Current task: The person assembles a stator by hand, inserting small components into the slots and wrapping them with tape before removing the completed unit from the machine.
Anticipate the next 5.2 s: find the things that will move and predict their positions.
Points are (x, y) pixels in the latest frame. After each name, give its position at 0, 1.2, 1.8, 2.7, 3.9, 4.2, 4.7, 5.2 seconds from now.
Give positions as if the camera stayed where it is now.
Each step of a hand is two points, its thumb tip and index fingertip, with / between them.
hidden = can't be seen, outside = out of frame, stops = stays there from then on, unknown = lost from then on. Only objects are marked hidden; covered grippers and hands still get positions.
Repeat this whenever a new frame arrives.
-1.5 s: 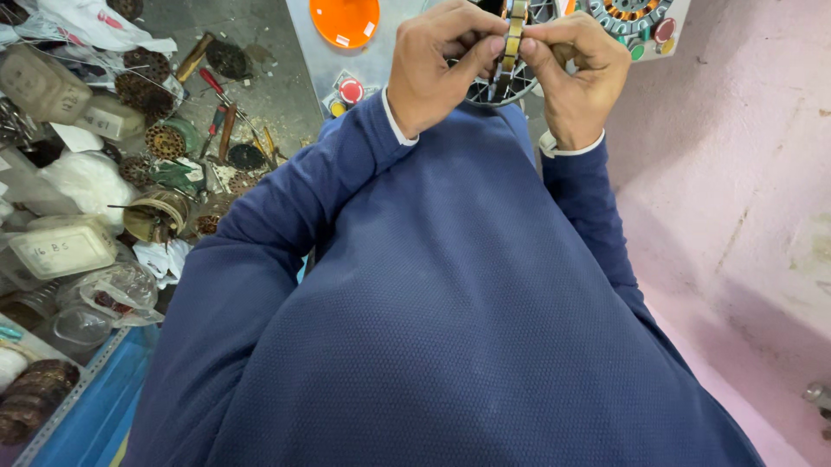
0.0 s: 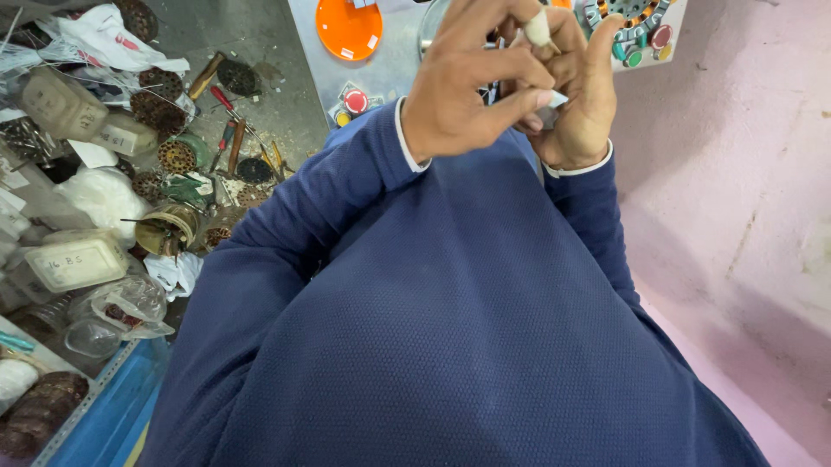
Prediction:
copper-wound stator with shaft: (493, 88) (493, 88) (493, 88) (493, 88) (508, 54) (509, 51) (512, 43) (507, 44)
bunch of white insulation papers: (547, 117) (581, 91) (564, 92) (568, 90) (561, 91) (557, 86) (577, 71) hidden
small white insulation paper piece: (556, 99) (533, 58) (517, 65) (525, 50) (522, 55) (520, 50) (522, 49) (513, 45)
left hand: (553, 99)/(544, 85) (524, 65)/(520, 53) (508, 69)/(503, 62) (509, 71)/(509, 53) (505, 108)/(518, 8) (518, 107)/(519, 16) (504, 52)/(505, 32) (491, 48)/(497, 36)
right hand: (628, 19)/(533, 32) (546, 60)/(555, 55) (527, 61)/(539, 62) (526, 52)/(534, 36) (532, 55)/(531, 50) (525, 57)/(530, 50) (530, 50)/(538, 45) (518, 48)/(526, 46)

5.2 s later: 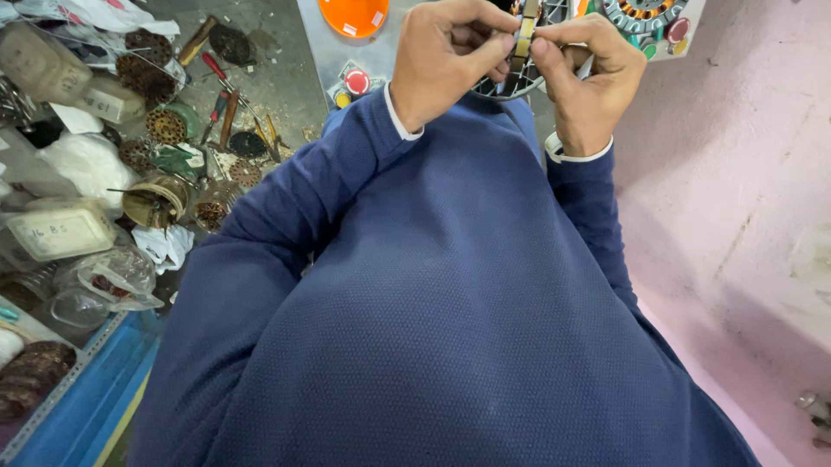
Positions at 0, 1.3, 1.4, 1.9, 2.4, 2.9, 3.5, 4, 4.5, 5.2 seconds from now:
copper-wound stator with shaft: (525, 34) outside outside outside outside (530, 19) (525, 23) outside stops
small white insulation paper piece: hidden (561, 62) (540, 42) (549, 59) (538, 58) outside (538, 22) (549, 48) (541, 44) (528, 42)
left hand: (507, 37)/(514, 25) (541, 66)/(535, 51) (529, 39)/(520, 29) (540, 59)/(537, 46) (521, 65)/(523, 55) (535, 94)/outside (519, 97)/outside (521, 68)/(538, 34) (532, 52)/(535, 39) (516, 49)/(520, 40)
right hand: (535, 39)/(544, 37) (582, 56)/(576, 1) (543, 67)/(570, 32) (556, 62)/(576, 54) (538, 64)/(552, 61) (558, 2)/outside (541, 25)/(549, 14) (559, 47)/(580, 29) (531, 54)/(563, 49) (528, 46)/(536, 41)

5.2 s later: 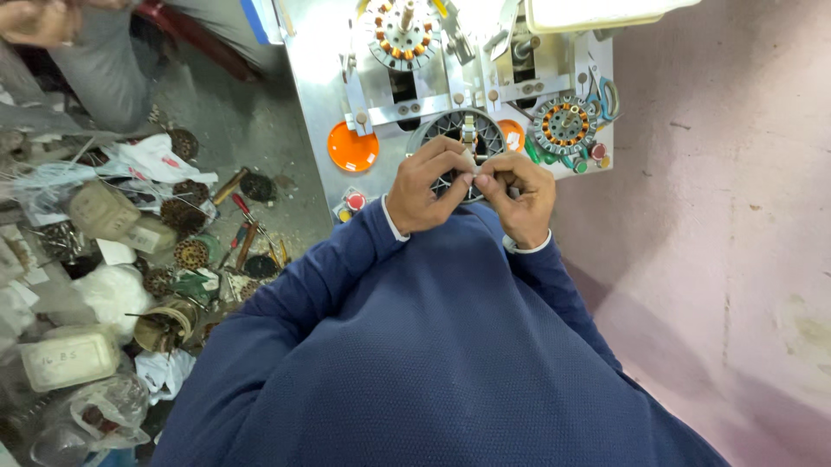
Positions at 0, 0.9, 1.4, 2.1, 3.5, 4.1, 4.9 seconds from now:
copper-wound stator with shaft: (469, 140) (467, 164) (465, 162) (469, 167) (475, 149) (475, 149) (477, 175)
left hand: (467, 174)/(468, 169) (460, 168)/(458, 159) (459, 165)/(458, 157) (462, 171)/(461, 161) (480, 175)/(478, 170) (482, 194)/(477, 187) (493, 224)/(491, 141)
right hand: (480, 174)/(485, 171) (480, 166)/(480, 161) (479, 175)/(491, 144) (480, 173)/(485, 166) (499, 183)/(505, 180) (498, 189)/(501, 189) (498, 169)/(498, 165)

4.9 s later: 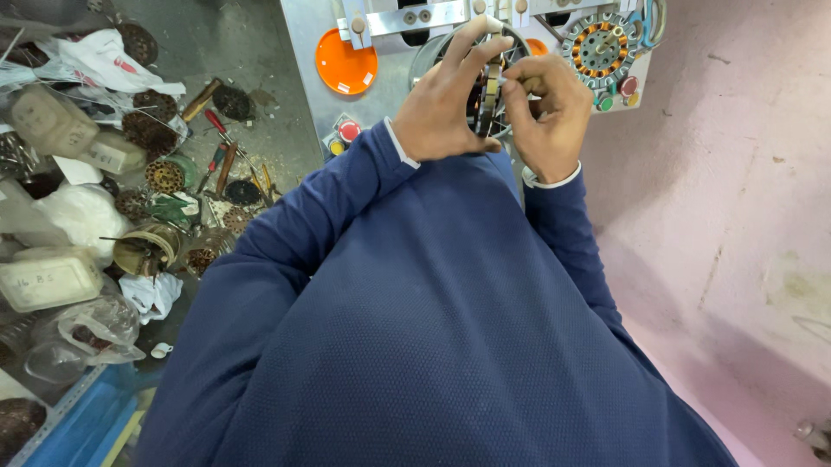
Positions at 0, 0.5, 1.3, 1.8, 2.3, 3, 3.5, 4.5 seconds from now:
copper-wound stator with shaft: (491, 88) (493, 86) (489, 83) (467, 67) stops
bunch of white insulation papers: hidden hidden hidden (540, 126) (524, 128) (538, 149) hidden hidden
small white insulation paper piece: hidden hidden hidden hidden hidden (525, 105) (517, 113) (502, 99)
left hand: (497, 149)/(506, 41) (502, 154)/(504, 44) (485, 88)/(487, 82) (481, 94)/(481, 73) (529, 160)/(521, 150) (521, 103)/(511, 89) (508, 108)/(501, 100) (488, 109)/(491, 101)
right hand: (510, 79)/(511, 75) (507, 90)/(517, 72) (510, 87)/(513, 79) (530, 74)/(529, 68) (600, 65)/(529, 70) (547, 107)/(550, 101) (532, 104)/(547, 98) (505, 103)/(511, 85)

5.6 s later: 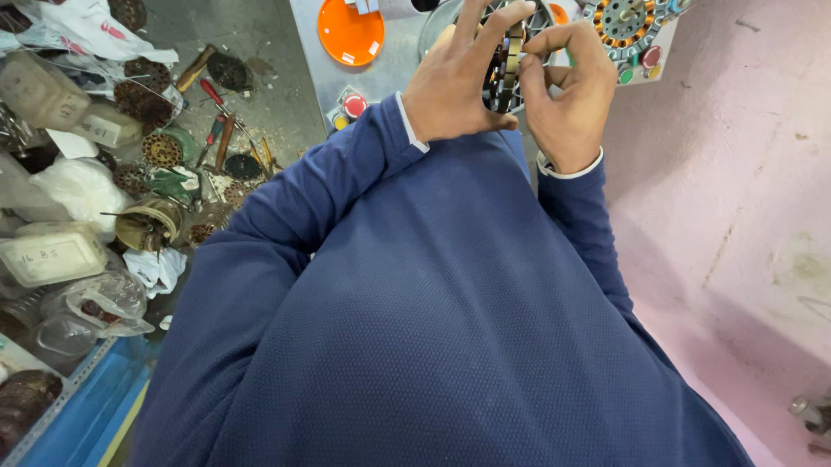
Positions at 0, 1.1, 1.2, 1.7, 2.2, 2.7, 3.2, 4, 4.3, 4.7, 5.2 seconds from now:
copper-wound stator with shaft: (509, 62) (506, 57) (506, 55) (503, 60) (502, 15) (502, 15) (502, 15) (502, 15) (506, 48) (508, 56) (513, 51)
small white insulation paper piece: hidden hidden hidden hidden (545, 118) (520, 69) (531, 69) (527, 56) (538, 42) (522, 51) (517, 62)
left hand: (511, 128)/(525, 6) (495, 61)/(496, 52) (492, 66)/(496, 53) (492, 67)/(489, 68) (536, 132)/(544, 107) (521, 74)/(509, 69) (517, 73)/(520, 59) (515, 74)/(523, 56) (520, 111)/outside (506, 124)/(531, 10) (504, 83)/(493, 28)
right hand: (530, 53)/(537, 45) (519, 60)/(526, 54) (522, 59)/(529, 53) (518, 68)/(522, 61) (630, 35)/(551, 15) (524, 80)/(536, 73) (536, 68)/(546, 61) (531, 66)/(541, 49) (544, 53)/(554, 34) (529, 58)/(537, 43) (526, 64)/(529, 60)

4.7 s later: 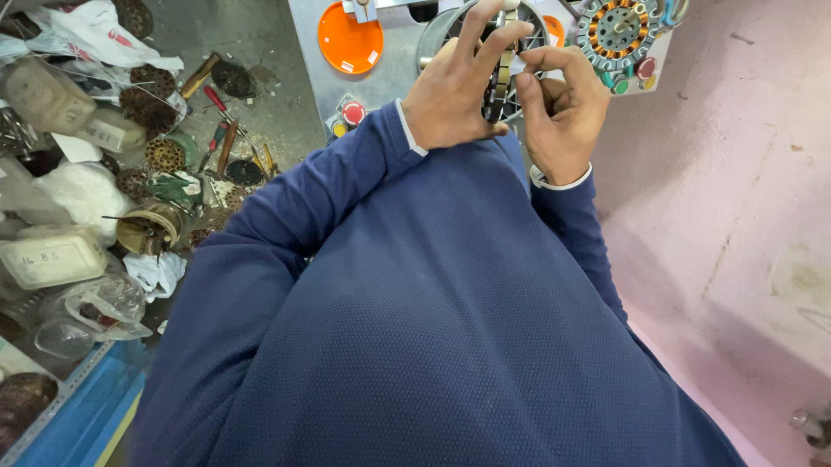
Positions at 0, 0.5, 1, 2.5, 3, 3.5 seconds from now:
copper-wound stator with shaft: (503, 70) (507, 65) (503, 69) (518, 64) (593, 57) outside
left hand: (503, 134)/(526, 26) (499, 96)/(489, 43) (488, 80)/(493, 62) (472, 80)/(476, 54) (572, 68)/(571, 56) (739, 32)/outside
right hand: (524, 71)/(532, 57) (522, 77)/(523, 74) (521, 75)/(529, 64) unknown

